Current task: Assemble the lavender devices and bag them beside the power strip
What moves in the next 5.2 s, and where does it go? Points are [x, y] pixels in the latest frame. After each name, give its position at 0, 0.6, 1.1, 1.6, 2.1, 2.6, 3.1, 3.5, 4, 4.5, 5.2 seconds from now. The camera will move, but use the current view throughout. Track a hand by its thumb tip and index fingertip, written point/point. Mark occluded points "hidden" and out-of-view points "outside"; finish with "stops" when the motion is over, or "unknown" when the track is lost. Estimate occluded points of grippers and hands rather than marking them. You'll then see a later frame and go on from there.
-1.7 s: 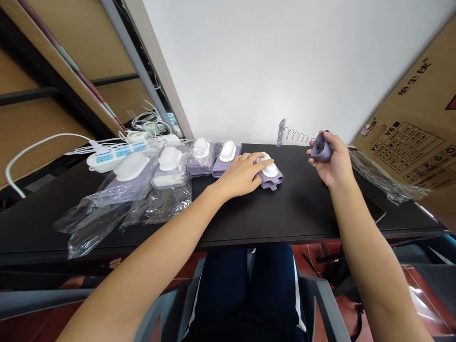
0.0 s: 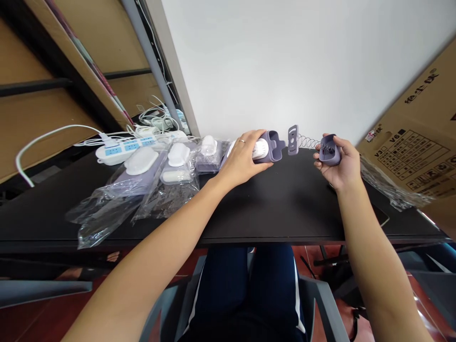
lavender device body with white top: [261, 148] [266, 152] [265, 152] [273, 159] [275, 163] [275, 163] [275, 166] [277, 166] [276, 166] [274, 166] [285, 190]
lavender end cap with spring: [328, 150] [327, 150] [325, 150] [303, 157] [298, 160] [297, 161] [292, 164] [292, 165] [293, 163] [295, 168] [297, 201]
empty clear plastic bag: [390, 186] [390, 186] [390, 186] [390, 186] [390, 186] [390, 186] [390, 186] [390, 186] [390, 186] [390, 181] [281, 143]
left hand: [267, 164]/[267, 132] [267, 164]/[272, 135] [263, 164]/[271, 136] [272, 172]/[279, 143] [274, 175]/[281, 147] [273, 175]/[281, 147] [273, 178]/[281, 150] [276, 179]/[282, 150] [278, 178]/[281, 149] [275, 178]/[286, 153] [274, 194]/[296, 188]
right hand: [334, 137]/[326, 137] [327, 139]/[329, 133] [318, 142]/[326, 134] [305, 143]/[301, 140] [303, 143]/[294, 143] [303, 145]/[291, 145] [296, 149]/[287, 148] [297, 149]/[286, 149] [302, 145]/[287, 148] [352, 169]/[361, 162] [290, 142]/[287, 142]

